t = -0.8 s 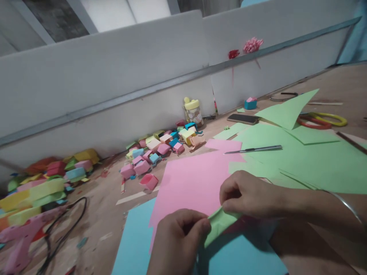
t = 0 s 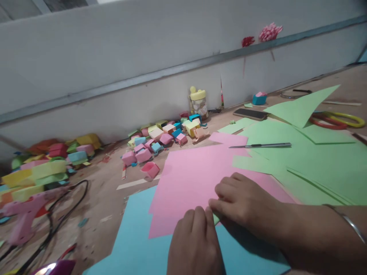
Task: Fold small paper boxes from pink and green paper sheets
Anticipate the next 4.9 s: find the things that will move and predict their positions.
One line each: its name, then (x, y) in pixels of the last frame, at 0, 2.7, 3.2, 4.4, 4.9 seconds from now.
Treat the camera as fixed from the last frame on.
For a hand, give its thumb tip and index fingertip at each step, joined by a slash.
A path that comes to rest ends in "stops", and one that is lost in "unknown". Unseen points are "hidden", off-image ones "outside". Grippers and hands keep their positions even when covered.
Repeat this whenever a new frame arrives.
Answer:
small folded green paper: (216, 218) (205, 201) (210, 198) (211, 208) (217, 221)
left hand: (200, 229)/(209, 210) (195, 211)/(181, 202) (218, 197)/(194, 179) (200, 194)/(193, 183) (203, 207)/(199, 191)
right hand: (218, 202)/(223, 209) (228, 198)/(230, 209) (221, 209)/(222, 202) (230, 197)/(219, 186) (226, 205)/(229, 213)

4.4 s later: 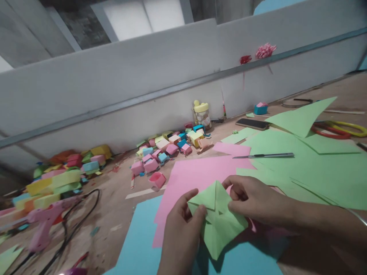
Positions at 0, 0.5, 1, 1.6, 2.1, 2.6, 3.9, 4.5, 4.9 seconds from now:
small folded green paper: (217, 218) (223, 232) (220, 233) (226, 239) (227, 247) (228, 248) (224, 230) (219, 235) (211, 208)
left hand: (205, 204)/(199, 193) (208, 218)/(204, 201) (210, 219)/(207, 211) (210, 219)/(217, 223) (205, 239)/(215, 242) (207, 240)/(214, 237) (209, 251)/(219, 236) (211, 243)/(212, 228) (221, 210)/(214, 200)
right hand: (234, 207)/(223, 196) (231, 216)/(235, 224) (234, 231)/(238, 231) (230, 206)/(223, 209) (229, 211)/(239, 224) (233, 220)/(245, 227) (235, 228)/(243, 231) (232, 225)/(229, 222) (226, 205)/(225, 210)

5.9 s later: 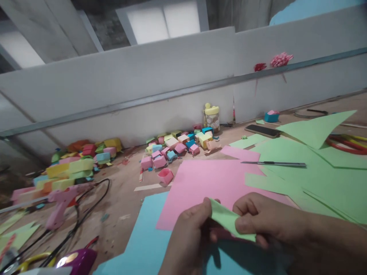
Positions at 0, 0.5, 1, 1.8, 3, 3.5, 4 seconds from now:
small folded green paper: (229, 220) (224, 212) (226, 206) (228, 212) (243, 229) (226, 213) (237, 220)
left hand: (213, 196)/(222, 217) (210, 210)/(209, 205) (223, 208)/(219, 224) (226, 216)/(228, 219) (233, 226)/(240, 229) (222, 220)/(232, 215) (233, 221)/(237, 223)
right hand: (237, 232)/(244, 234) (233, 203)/(229, 197) (238, 203)/(242, 210) (239, 213)/(245, 217) (247, 221)/(251, 226) (240, 213)/(232, 200) (246, 215)/(245, 227)

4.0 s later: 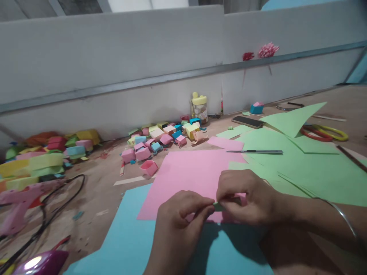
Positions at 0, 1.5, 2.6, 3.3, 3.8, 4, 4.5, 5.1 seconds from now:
small folded green paper: (217, 205) (205, 187) (206, 198) (213, 192) (202, 202) (197, 197) (204, 188) (206, 195)
left hand: (213, 207)/(217, 208) (191, 185)/(202, 195) (199, 190)/(198, 198) (208, 204)/(198, 172) (191, 187)/(194, 188) (188, 186)/(194, 186) (218, 204)/(208, 184) (201, 186)/(211, 199)
right hand: (226, 200)/(224, 211) (220, 185)/(211, 183) (214, 191)/(208, 179) (222, 178)/(212, 175) (226, 211)/(201, 168) (235, 233)/(201, 168) (218, 181)/(226, 180) (217, 195)/(215, 182)

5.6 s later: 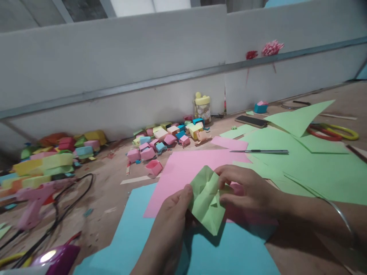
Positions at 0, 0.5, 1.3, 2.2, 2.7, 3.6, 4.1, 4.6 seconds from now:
small folded green paper: (208, 200) (212, 201) (215, 207) (210, 205) (207, 200) (207, 199) (206, 202) (202, 205)
left hand: (200, 183)/(207, 197) (204, 187)/(211, 196) (196, 219)/(212, 211) (212, 265)/(213, 234) (190, 217)/(190, 233) (193, 233)/(207, 218) (182, 252)/(198, 230) (150, 240)/(173, 218)
right hand: (222, 197)/(223, 194) (227, 183)/(224, 187) (235, 201)/(238, 206) (233, 208)/(238, 211) (227, 192)/(232, 197) (227, 190)/(231, 195) (249, 210)/(249, 222) (245, 204)/(249, 215)

